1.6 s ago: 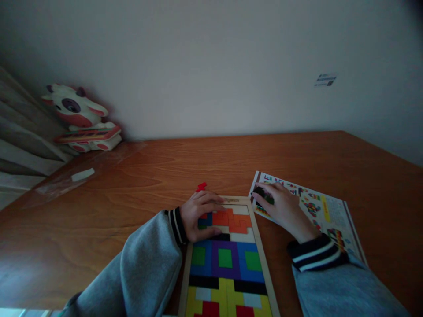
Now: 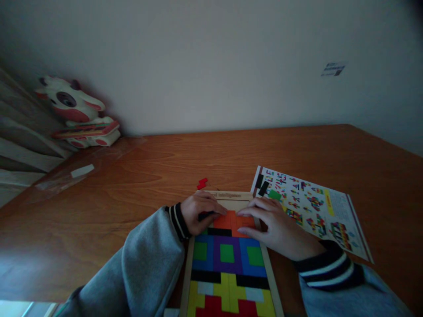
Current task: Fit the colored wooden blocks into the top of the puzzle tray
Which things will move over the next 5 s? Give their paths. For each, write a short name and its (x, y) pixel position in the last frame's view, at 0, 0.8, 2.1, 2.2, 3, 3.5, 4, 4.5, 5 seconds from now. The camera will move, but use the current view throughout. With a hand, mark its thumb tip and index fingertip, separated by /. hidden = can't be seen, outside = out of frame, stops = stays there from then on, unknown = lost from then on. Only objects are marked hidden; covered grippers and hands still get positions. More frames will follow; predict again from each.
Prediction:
black bar block: (220, 232) (220, 232) (220, 229) (220, 229) (235, 205) (232, 206) (232, 207) (233, 203) (228, 192)
small blue block: (206, 216) (206, 216) hidden hidden (205, 215) (203, 214) (195, 200) (188, 187) (184, 189)
orange notched block: (225, 219) (225, 218) (226, 206) (226, 206) (218, 207) stops
orange interlocked blocks: (244, 223) (244, 221) hidden hidden (233, 216) stops
left hand: (218, 216)/(228, 216) (223, 227)/(226, 215) (222, 207)/(225, 205) (222, 207)/(225, 205) (220, 225)/(222, 207) (213, 217)/(222, 209) (209, 207)/(215, 203) (190, 182)/(194, 180) (207, 214)/(207, 197)
right hand: (241, 230)/(239, 217) (239, 230)/(238, 215) (226, 238)/(229, 228) (227, 238)/(229, 229) (243, 208)/(242, 205) (239, 209)/(237, 207) (238, 209)/(236, 206) (240, 205)/(239, 204) (241, 197)/(234, 197)

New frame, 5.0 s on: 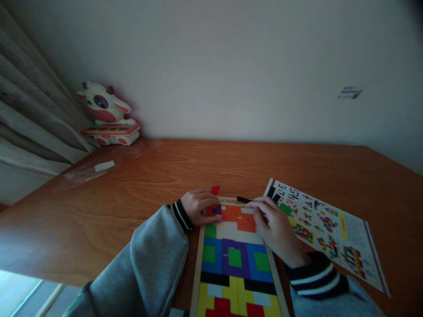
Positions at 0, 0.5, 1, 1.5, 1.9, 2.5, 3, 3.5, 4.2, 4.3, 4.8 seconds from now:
black bar block: (245, 201) (217, 203) (219, 200) (239, 188) (246, 191) (234, 203) (239, 193) stops
orange notched block: (210, 210) (207, 206) (204, 201) (201, 195) (200, 194) stops
orange notched block: (231, 214) (221, 209) (225, 208) (246, 196) (251, 192) (259, 187) stops
orange interlocked blocks: (247, 223) (247, 223) (247, 223) (247, 223) (247, 223) (244, 213) (245, 207) (252, 204) (273, 186) stops
green square block: (211, 231) (211, 231) (211, 231) (211, 231) (211, 231) (211, 231) (210, 223) (215, 211) (220, 197) (225, 198) (225, 198)
green square block: (235, 258) (235, 258) (235, 258) (235, 258) (235, 258) (235, 258) (235, 258) (235, 258) (235, 237) (232, 217) (231, 205)
blue L-shaped block: (217, 243) (217, 243) (217, 243) (217, 243) (217, 243) (217, 243) (217, 243) (218, 218) stops
small purple block: (226, 269) (226, 269) (226, 269) (226, 269) (226, 269) (226, 269) (226, 269) (226, 269) (226, 269) (226, 269) (229, 249)
small purple block: (245, 272) (245, 272) (245, 272) (245, 272) (245, 272) (245, 272) (245, 272) (245, 272) (242, 249) (240, 229) (245, 221)
small purple block: (243, 247) (243, 247) (243, 247) (243, 247) (243, 247) (243, 247) (243, 247) (243, 247) (242, 229) (244, 216) hidden
left hand: (220, 220)/(220, 204) (216, 221)/(219, 208) (217, 213)/(223, 209) (203, 184)/(203, 184) (220, 211)/(222, 205) (200, 186)/(202, 184) (220, 243)/(225, 215) (216, 228)/(221, 206) (221, 224)/(226, 212) (223, 228)/(228, 214) (227, 231)/(228, 209)
right hand: (254, 208)/(246, 207) (229, 215)/(225, 210) (230, 212)/(225, 207) (245, 196)/(241, 194) (245, 209)/(245, 198) (243, 216)/(239, 204) (243, 211)/(237, 198) (249, 202)/(244, 201) (239, 240)/(235, 212) (236, 227)/(235, 210) (240, 213)/(234, 207)

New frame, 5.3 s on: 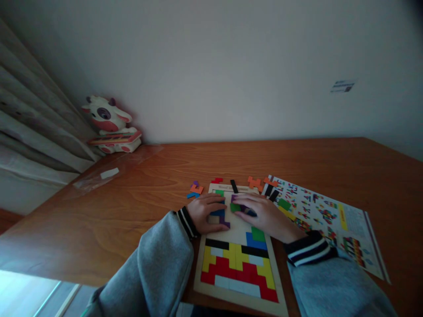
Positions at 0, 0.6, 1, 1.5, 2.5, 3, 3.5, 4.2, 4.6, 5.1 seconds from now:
black bar block: (234, 186) (233, 190) (225, 193) (225, 193) (225, 193) (225, 193) (225, 193) (225, 193) (225, 193) (228, 201)
green square block: (235, 207) (239, 206) (241, 203) (245, 205) (264, 191) (278, 192) stops
blue L-shaped block: (219, 213) (220, 209) (233, 213) (230, 211) (230, 211) (230, 211) (230, 211) (230, 211) (230, 211) hidden
blue L-shaped block: (244, 237) (244, 237) (244, 237) (244, 237) (244, 237) (255, 219) (253, 214) (284, 207) stops
small purple block: (226, 225) hidden hidden hidden hidden (222, 223) (216, 216) stops
small purple block: hidden hidden hidden (236, 204) (259, 194) (269, 188) stops
left hand: (227, 233)/(228, 210) (223, 218)/(227, 203) (228, 216)/(232, 214) (219, 207)/(221, 198) (225, 222)/(229, 211) (228, 219)/(231, 212) (224, 211)/(226, 206) (226, 216)/(232, 217) (208, 194)/(215, 194) (226, 204)/(228, 196)
right hand: (238, 212)/(232, 204) (237, 211)/(234, 202) (238, 206)/(230, 198) (241, 209)/(235, 201) (256, 192)/(254, 189) (252, 225)/(248, 215) (247, 217)/(243, 212) (247, 222)/(245, 212) (252, 207)/(250, 205) (235, 209)/(232, 202)

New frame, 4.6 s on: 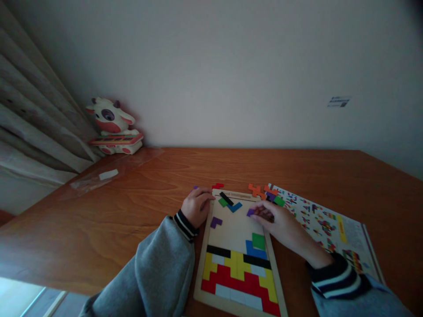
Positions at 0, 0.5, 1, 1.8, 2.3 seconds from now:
black bar block: (227, 199) (229, 208) (230, 209) (231, 200) (210, 191)
blue L-shaped block: (235, 208) hidden hidden (264, 192) (271, 189)
left hand: (210, 200)/(216, 201) (227, 211)/(229, 202) (228, 210)/(232, 205) (224, 206)/(229, 202) (206, 192)/(210, 188)
right hand: (254, 215)/(251, 212) (236, 216)/(233, 209) (238, 216)/(231, 212) (266, 193)/(263, 187) (273, 189)/(271, 184)

